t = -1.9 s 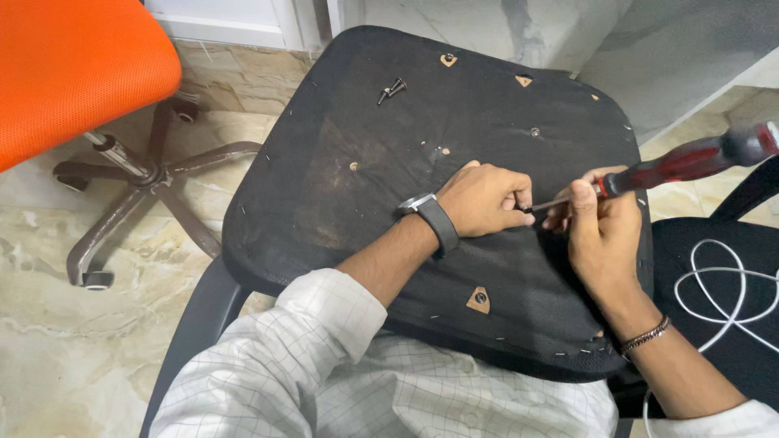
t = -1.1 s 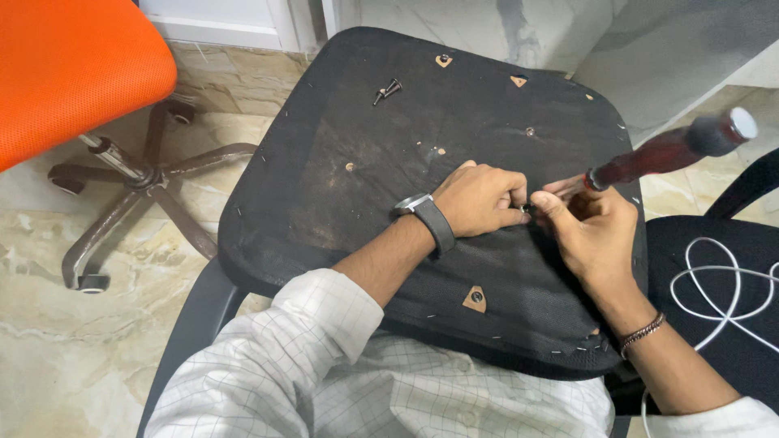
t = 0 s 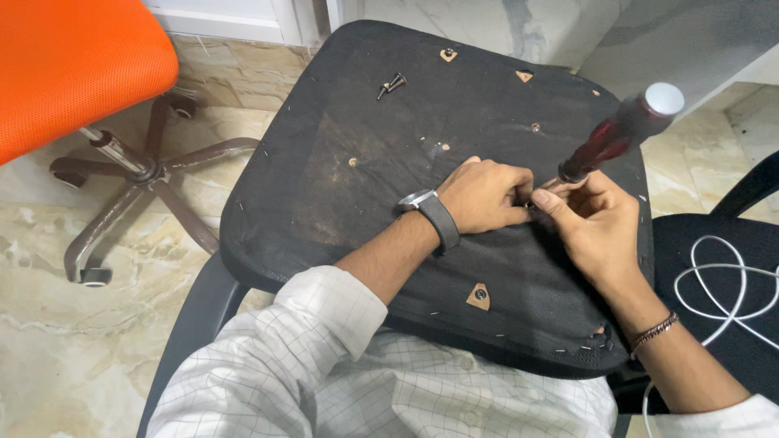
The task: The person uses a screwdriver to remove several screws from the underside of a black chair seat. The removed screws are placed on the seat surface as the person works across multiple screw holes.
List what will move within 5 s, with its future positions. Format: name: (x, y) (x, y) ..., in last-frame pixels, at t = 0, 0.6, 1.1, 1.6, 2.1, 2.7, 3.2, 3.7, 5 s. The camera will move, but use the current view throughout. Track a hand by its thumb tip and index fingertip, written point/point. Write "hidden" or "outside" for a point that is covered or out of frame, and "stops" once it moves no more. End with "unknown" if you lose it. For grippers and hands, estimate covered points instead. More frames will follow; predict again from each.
red and black screwdriver: (599, 148) (621, 127) (632, 126) (643, 146) (621, 134) (634, 135) (651, 146) (642, 136) (649, 148)
right hand: (540, 195)/(548, 191) (547, 189)/(555, 185) (554, 185)/(545, 178) (557, 187)/(559, 182) (548, 190)/(544, 186) (555, 188)/(556, 193) (555, 186)/(551, 185) (561, 185)/(565, 175) (558, 188)/(550, 188)

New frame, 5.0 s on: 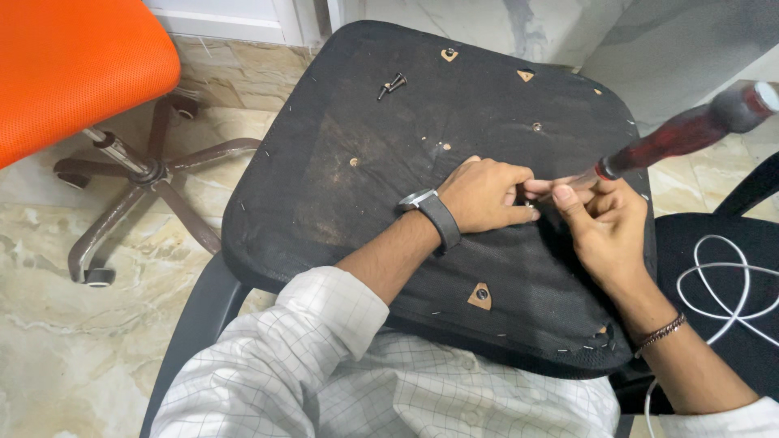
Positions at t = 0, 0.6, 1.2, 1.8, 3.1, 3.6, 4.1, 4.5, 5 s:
red and black screwdriver: (651, 147) (643, 142) (631, 130) (688, 201) (627, 150) (625, 147) (593, 153) (568, 159) (586, 156)
left hand: (535, 218)/(520, 202) (535, 218)/(520, 202) (534, 216)/(516, 204) (537, 213)/(532, 200) (537, 216)/(529, 208) (554, 213)/(529, 206) (542, 216)/(529, 200) (542, 212)/(523, 205) (538, 213)/(539, 209)
right hand: (560, 188)/(552, 187) (555, 185)/(564, 192) (554, 184)/(556, 180) (643, 164)/(591, 181) (593, 168)/(599, 184) (592, 164)/(593, 180) (565, 175)/(571, 186) (549, 187)/(556, 196) (561, 178)/(570, 190)

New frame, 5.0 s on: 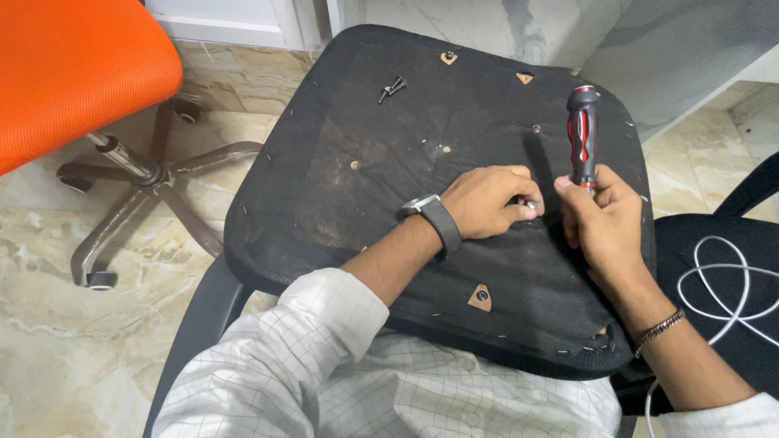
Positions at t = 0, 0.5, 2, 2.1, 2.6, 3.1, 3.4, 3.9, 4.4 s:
left hand: (537, 215)/(538, 211) (542, 211)/(523, 202) (534, 213)/(538, 206) (532, 212)/(532, 206) (549, 212)/(516, 210) (536, 215)/(532, 208) (536, 212)/(518, 202) (549, 233)/(509, 214) (539, 215)/(539, 200)

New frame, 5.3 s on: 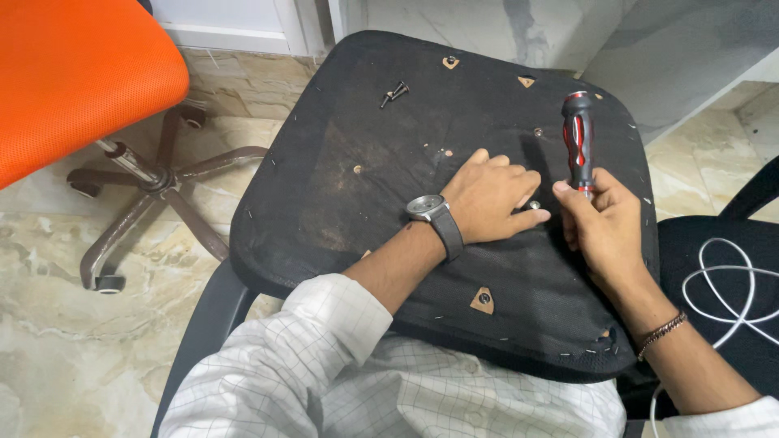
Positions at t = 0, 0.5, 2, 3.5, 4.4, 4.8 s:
left hand: (543, 218)/(519, 201) (549, 216)/(526, 200) (544, 209)/(529, 198) (539, 213)/(535, 206) (539, 209)/(536, 204) (547, 207)/(524, 197)

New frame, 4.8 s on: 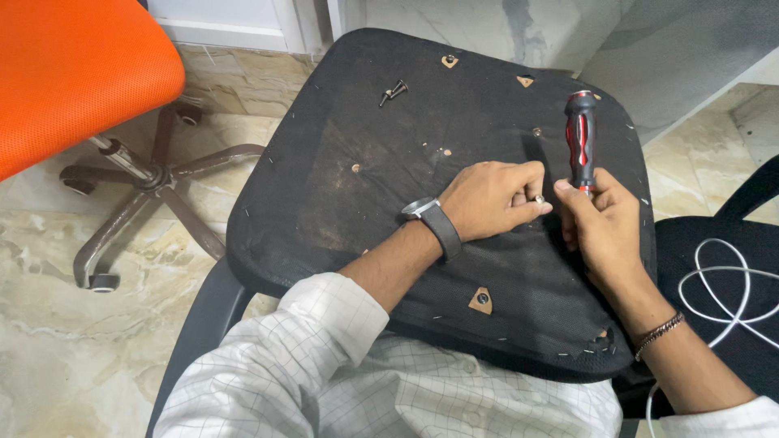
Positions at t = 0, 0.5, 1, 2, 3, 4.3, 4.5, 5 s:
red and black screwdriver: (582, 158) (583, 158) (588, 158) (586, 168) (631, 121) (639, 138) (620, 168) (609, 253)
black chair seat: (439, 202) (439, 202) (439, 202) (449, 208) (440, 210) (434, 183) (420, 189) (410, 209)
long silver screw: (538, 200) (512, 181) (451, 181) (400, 122) stops
left hand: (547, 210)/(523, 199) (518, 188)/(498, 184) (459, 192)/(441, 190) (334, 249)/(303, 206) (337, 242)/(342, 213) (267, 87)/(227, 76) (276, 93)/(232, 77) (305, 99)/(260, 66)
right hand: (560, 185)/(566, 196) (560, 185)/(569, 197) (564, 184)/(570, 194) (578, 200)/(604, 196) (619, 142)/(637, 136) (636, 170)/(654, 167) (621, 201)/(642, 197) (612, 300)/(638, 296)

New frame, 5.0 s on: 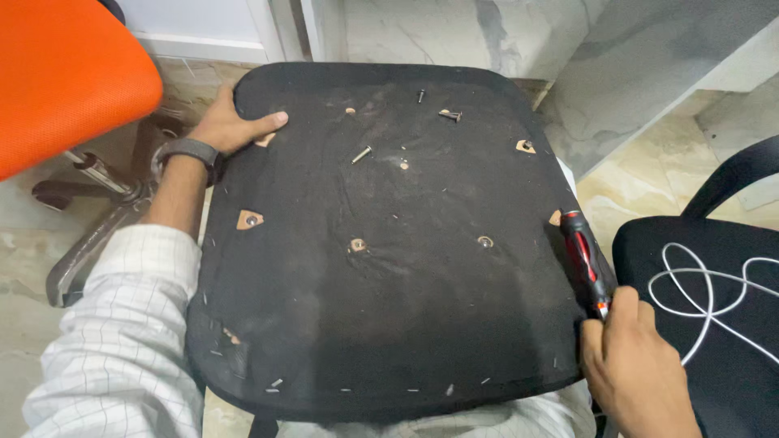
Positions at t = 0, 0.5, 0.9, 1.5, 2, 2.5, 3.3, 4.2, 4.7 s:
red and black screwdriver: (589, 274) (577, 244) (542, 223) (610, 164) (597, 176) (587, 183) (547, 187) (541, 181) (585, 174)
black chair seat: (389, 234) (416, 238) stops
round-headed metal screw: (486, 242) (486, 242) (486, 242) (498, 248) (505, 245) (502, 245) hidden hidden (502, 247)
left hand: (282, 123)/(237, 90) (369, 144)/(349, 97) (489, 280)/(471, 237) (496, 264)/(501, 243) (505, 253)/(499, 246) (501, 253)/(500, 242) (501, 253)/(490, 235) (499, 250)/(493, 236) (504, 257)/(490, 249)
right hand: (593, 321)/(619, 317) (593, 279)/(608, 284) (559, 257)/(571, 259) (566, 191)/(553, 212) (530, 217)/(530, 220) (520, 221)/(523, 224) (505, 236)/(501, 227) (507, 230)/(518, 229) (525, 222)/(533, 225)

